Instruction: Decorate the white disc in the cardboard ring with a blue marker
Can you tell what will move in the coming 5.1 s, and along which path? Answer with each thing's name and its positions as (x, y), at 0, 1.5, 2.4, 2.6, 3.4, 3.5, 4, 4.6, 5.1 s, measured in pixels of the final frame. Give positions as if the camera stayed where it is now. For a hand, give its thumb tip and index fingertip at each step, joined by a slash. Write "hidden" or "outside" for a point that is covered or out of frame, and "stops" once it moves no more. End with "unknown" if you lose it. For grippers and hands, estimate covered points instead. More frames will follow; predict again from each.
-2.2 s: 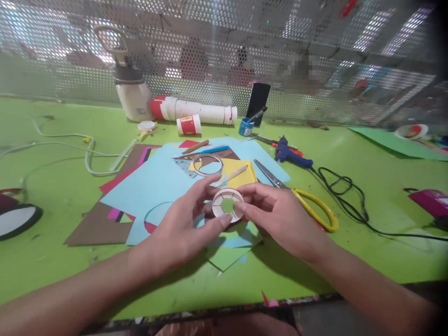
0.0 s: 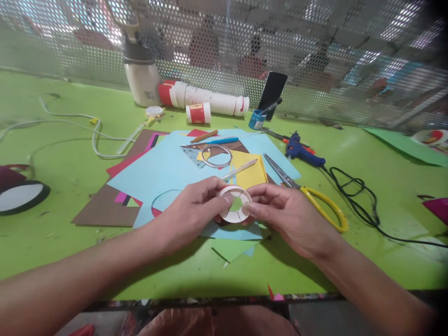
cardboard ring with white disc: (234, 204) (238, 199) (231, 189) (232, 189) (237, 194) (237, 191) (232, 192) (232, 201) (231, 199)
left hand: (237, 196)/(234, 205) (244, 217)/(239, 181) (232, 200)/(226, 178) (229, 200)/(230, 176) (241, 212)/(236, 184) (237, 209)/(233, 181) (238, 210)/(234, 185) (238, 216)/(233, 192) (237, 215)/(228, 194)
right hand: (244, 209)/(239, 200) (249, 194)/(241, 187) (251, 195)/(240, 192) (251, 193)/(246, 198) (252, 200)/(249, 210) (257, 192)/(253, 204) (245, 210)/(240, 178) (264, 175)/(259, 170) (260, 186)/(252, 183)

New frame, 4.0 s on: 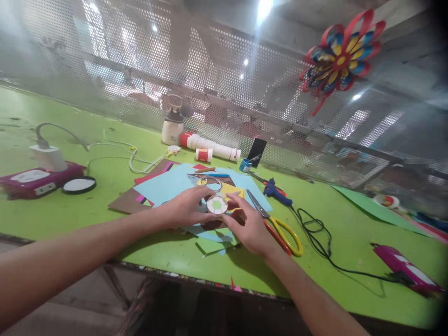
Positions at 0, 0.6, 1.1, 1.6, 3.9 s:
black marker with blue tip: (253, 160) (253, 160) (253, 160) (253, 160) (272, 147)
right hand: (223, 218)/(223, 197) (240, 199)/(239, 197) (235, 203)/(232, 203) (230, 204)/(226, 212) (278, 141)/(276, 143)

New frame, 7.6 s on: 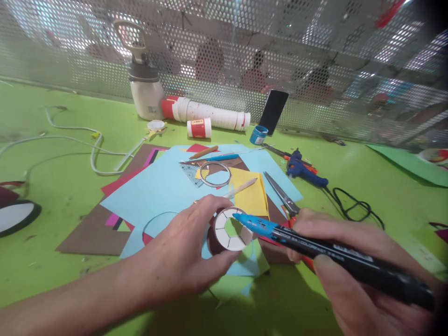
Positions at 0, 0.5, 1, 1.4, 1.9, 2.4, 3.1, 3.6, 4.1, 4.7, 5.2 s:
black marker with blue tip: (329, 255) (315, 253) (306, 252) (304, 251) (317, 254) (308, 251) (305, 252) (292, 272) (324, 267) (310, 258) (300, 259)
left hand: (231, 244)/(235, 212) (231, 249)/(236, 216) (232, 251)/(237, 219) (229, 251)/(235, 220) (229, 249)/(234, 218) (230, 250)/(234, 223) stops
right hand: (305, 256)/(301, 234) (296, 260)/(290, 234) (287, 259)/(284, 237) (286, 257)/(283, 238) (294, 260)/(292, 236) (288, 256)/(288, 236) (283, 256)/(283, 239) (261, 275)/(267, 251) (291, 274)/(295, 243) (284, 258)/(281, 243) (282, 253)/(277, 246)

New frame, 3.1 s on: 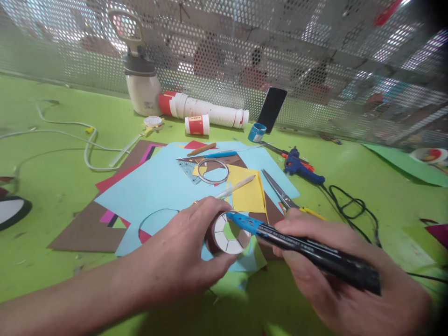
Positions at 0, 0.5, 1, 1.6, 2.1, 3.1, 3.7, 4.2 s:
black marker with blue tip: (302, 246) (289, 266) (321, 261) (307, 253) (297, 254) (289, 272) (301, 267) (297, 265)
right hand: (280, 251)/(280, 234) (258, 269)/(264, 246) (288, 269)/(292, 238) (281, 253)/(279, 238) (279, 248)/(275, 241) (283, 277)/(280, 256) (291, 279)/(285, 247) (277, 266)/(275, 246)

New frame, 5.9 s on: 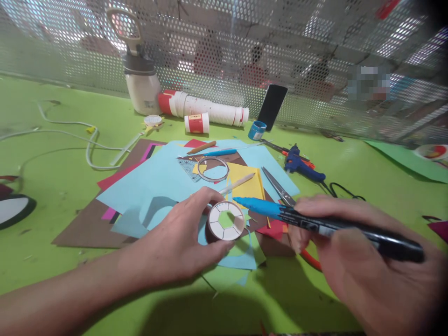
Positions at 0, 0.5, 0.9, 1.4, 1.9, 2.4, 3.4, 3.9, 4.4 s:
black marker with blue tip: (322, 225) (331, 233) (300, 242) (288, 241) (285, 240) (282, 247) (291, 244) (287, 243) (285, 243)
left hand: (227, 235)/(223, 209) (226, 236)/(222, 210) (225, 240)/(224, 213) (226, 241)/(225, 213) (227, 242)/(224, 214) (224, 241)/(226, 215) stops
right hand: (314, 228)/(298, 213) (301, 233)/(296, 215) (270, 239)/(268, 223) (267, 238)/(262, 226) (265, 235)/(260, 226) (261, 246)/(254, 233) (266, 242)/(265, 227) (264, 237)/(263, 229) (261, 241)/(260, 231)

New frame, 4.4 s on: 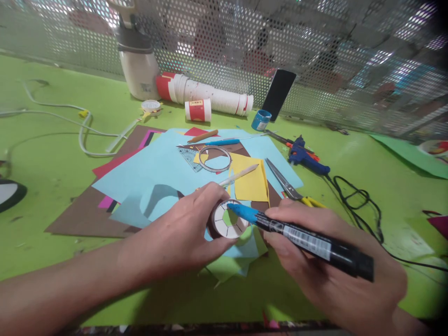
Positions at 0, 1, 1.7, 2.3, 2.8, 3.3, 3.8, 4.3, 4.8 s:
black marker with blue tip: (295, 235) (325, 247) (305, 238) (301, 238) (298, 236) (348, 241) (327, 238) (332, 230) (306, 235)
right hand: (268, 233)/(269, 222) (283, 254)/(286, 230) (276, 235)/(277, 224) (272, 238)/(275, 225) (267, 235)/(273, 226) (300, 244)/(323, 215) (286, 237)/(288, 216) (296, 226)/(291, 213) (276, 231)/(276, 217)

